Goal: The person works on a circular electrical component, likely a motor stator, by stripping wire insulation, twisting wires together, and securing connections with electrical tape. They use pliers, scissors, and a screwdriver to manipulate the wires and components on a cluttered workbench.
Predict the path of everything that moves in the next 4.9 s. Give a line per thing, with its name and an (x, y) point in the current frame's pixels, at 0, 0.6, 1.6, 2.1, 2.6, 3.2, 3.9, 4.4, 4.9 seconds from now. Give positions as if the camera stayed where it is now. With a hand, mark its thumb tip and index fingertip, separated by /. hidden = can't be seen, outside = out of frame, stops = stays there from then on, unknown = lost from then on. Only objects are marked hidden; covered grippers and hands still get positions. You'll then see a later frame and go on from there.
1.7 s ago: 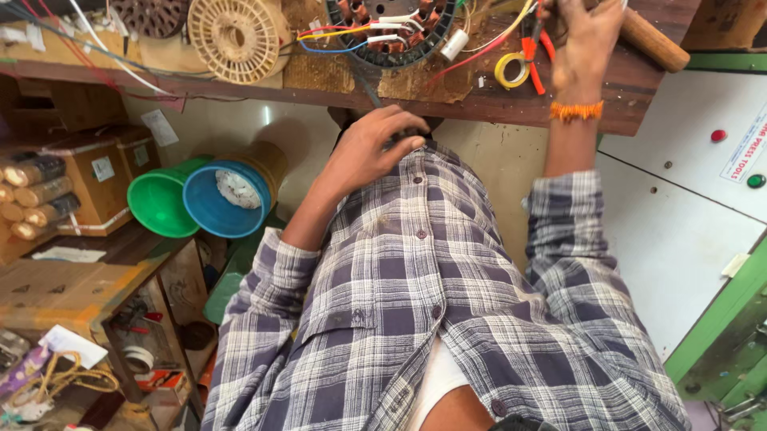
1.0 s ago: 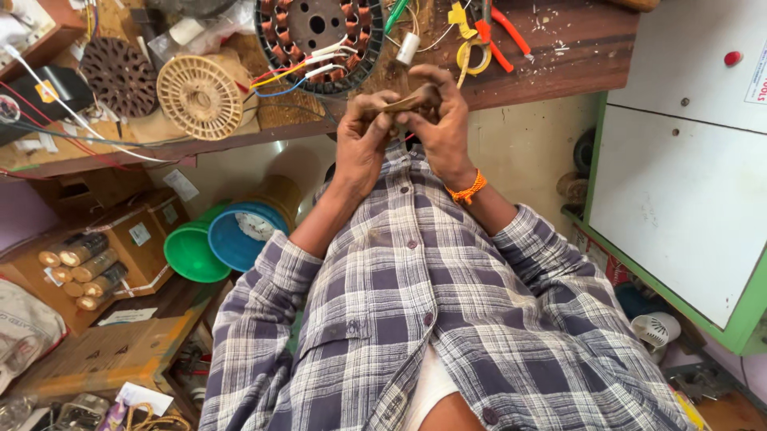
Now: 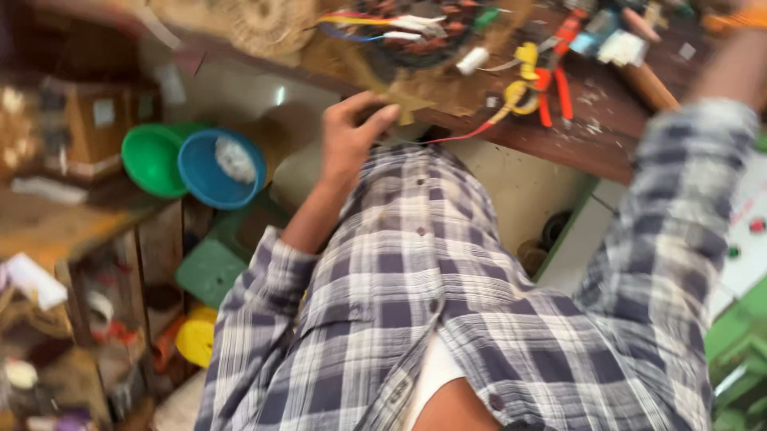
tan insulation paper piece: (401, 102) (457, 51) (476, 69) (477, 72) (469, 81) (477, 77) (457, 55) (420, 74) (436, 85)
steel scissors: hidden (487, 125) (474, 124) (473, 120) (474, 131) (473, 136) (514, 107) (547, 17) (466, 26)
pointed tan paper offcut: hidden hidden hidden hidden hidden (533, 73) (509, 32) stops
left hand: (392, 112)/(394, 109) (452, 58)/(454, 58) (473, 73)/(473, 76) (473, 74)/(473, 78) (463, 79)/(461, 84) (462, 70)/(466, 65) (442, 64)/(448, 42) (407, 81)/(408, 82) (428, 95)/(431, 93)
right hand: (658, 13)/outside (449, 186)/(442, 135) (453, 198)/(441, 149) (447, 195)/(443, 152) (437, 192)/(439, 168) (453, 210)/(448, 163) (499, 153)/(500, 136) (560, 43)/(592, 31) (551, 51)/(542, 38)

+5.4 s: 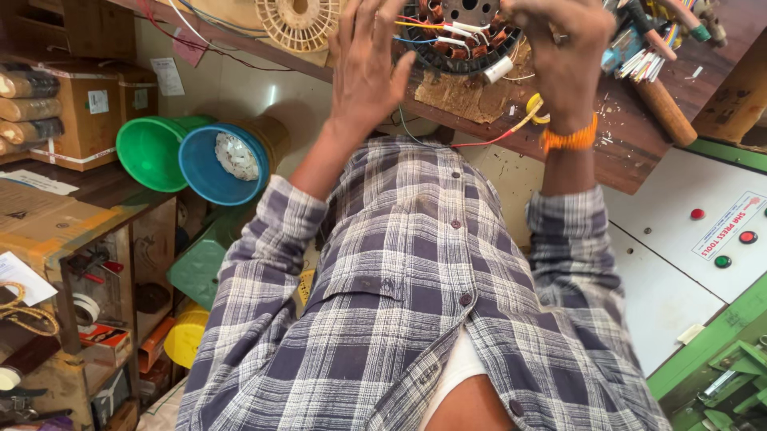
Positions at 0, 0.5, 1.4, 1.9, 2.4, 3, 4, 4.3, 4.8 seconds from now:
tan insulation paper piece: hidden hidden hidden hidden hidden (535, 40) (513, 43) (507, 49) hidden
bunch of colored lead wires with white sleeves: (455, 34) (467, 31) (458, 36) (460, 34) (461, 41) (472, 38) (470, 33) (463, 31) (462, 30)
left hand: (408, 55)/(397, 0) (456, 35)/outside (454, 44)/(451, 20) (458, 45)/(451, 12) (467, 48)/(456, 31) (461, 51)/(461, 39) (434, 41)/(446, 23) (420, 51)/(440, 34) (428, 52)/(438, 36)
right hand: (525, 20)/(516, 13) (493, 10)/outside (504, 5)/outside (489, 26)/(492, 7) (475, 37)/(479, 26) (502, 38)/(495, 23) (487, 35)/(479, 22) (480, 39)/(474, 29) (472, 39)/(469, 32)

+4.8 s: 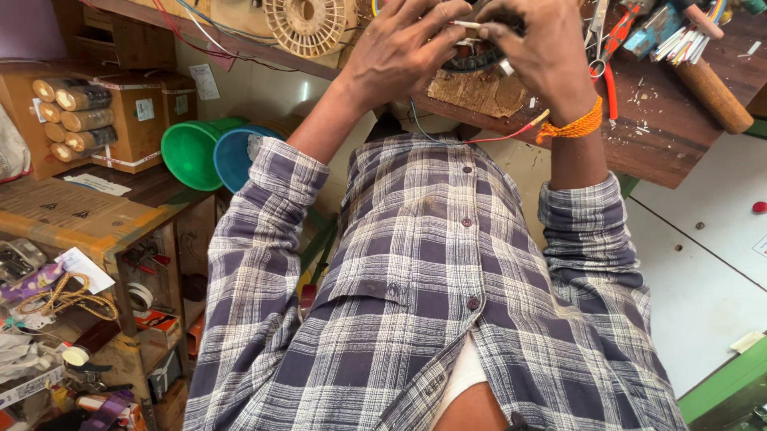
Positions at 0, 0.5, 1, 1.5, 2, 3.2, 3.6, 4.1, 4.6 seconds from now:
bunch of colored lead wires with white sleeves: (467, 28) (483, 31) (469, 36) (470, 33) (477, 36) (478, 38) (480, 38) (483, 35) (489, 39)
left hand: (443, 48)/(452, 30) (454, 44)/(479, 24) (471, 46)/(464, 20) (455, 52)/(453, 38) (461, 42)/(470, 27) (457, 38)/(471, 24) (461, 38)/(472, 28) (464, 35)/(478, 21) (478, 50)/(470, 37)
right hand: (488, 31)/(486, 24) (497, 29)/(492, 15) (494, 29)/(487, 26) (493, 33)/(490, 19) (495, 34)/(488, 18) (491, 37)/(491, 26) (498, 40)/(495, 24) (496, 36)/(496, 20) (504, 33)/(502, 21)

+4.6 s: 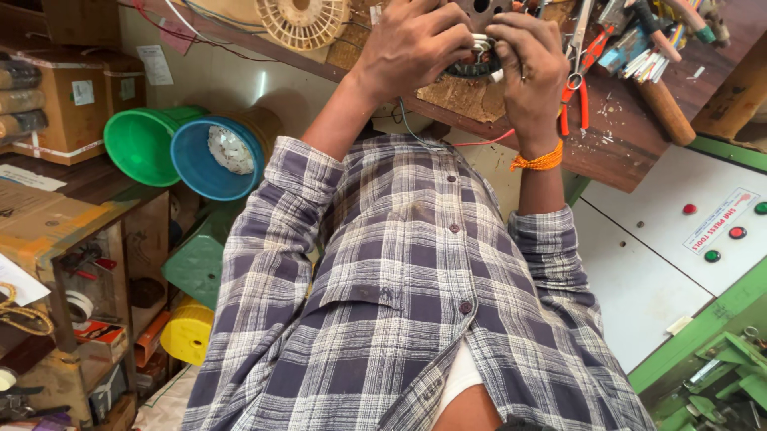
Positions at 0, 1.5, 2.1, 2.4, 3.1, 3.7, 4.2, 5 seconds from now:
tan insulation paper piece: hidden hidden hidden hidden (526, 57) (524, 75) (527, 69) hidden
bunch of colored lead wires with white sleeves: (478, 43) (459, 37) (465, 40) (472, 40) (472, 44) (475, 45) (478, 49) (488, 42)
left hand: (467, 53)/(460, 40) (442, 35)/(446, 19) (455, 35)/(454, 18) (460, 50)/(462, 33) (453, 56)/(458, 40) (455, 60)/(464, 38) (468, 61)/(483, 20) (483, 48)/(480, 33)
right hand: (493, 39)/(492, 27) (476, 47)/(474, 23) (479, 50)/(480, 26) (474, 47)/(476, 29) (494, 41)/(493, 34) (488, 55)/(494, 32) (487, 44)/(492, 37) (498, 48)/(498, 40)

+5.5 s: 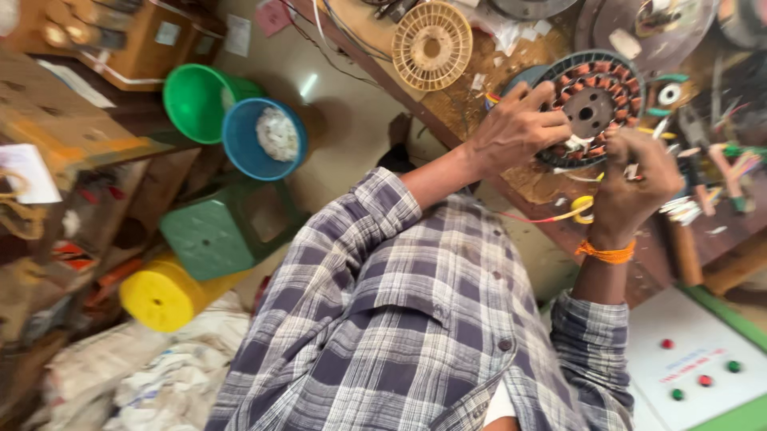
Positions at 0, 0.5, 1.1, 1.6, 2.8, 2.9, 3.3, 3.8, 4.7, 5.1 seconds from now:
bunch of colored lead wires with white sleeves: (576, 142) hidden hidden hidden (515, 133) (512, 132) (510, 125) (522, 130) (538, 139) (543, 140)
clear plastic bag of cable ties: hidden outside (479, 6) (489, 12) (667, 197) (667, 197) (667, 197) (684, 213) (706, 188) (696, 169)
left hand: (559, 135)/(566, 130) (601, 159)/(609, 146) (610, 183)/(619, 179) (631, 187)/(632, 191) (500, 130)/(506, 124) (497, 129)/(503, 123) (494, 122)/(503, 116) (509, 127)/(514, 121) (526, 136)/(529, 130) (533, 140)/(534, 132)
right hand: (608, 126)/(617, 124) outside outside outside unknown

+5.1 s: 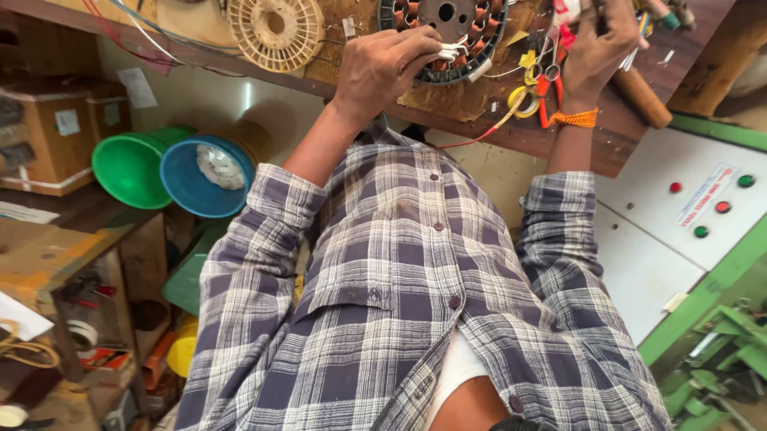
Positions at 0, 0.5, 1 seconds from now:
clear plastic bag of cable ties: (573, 12) (557, 42) hidden
white cable tie: hidden (607, 58) (548, 121)
right hand: outside (606, 47)/(624, 36) (564, 155)/(568, 157)

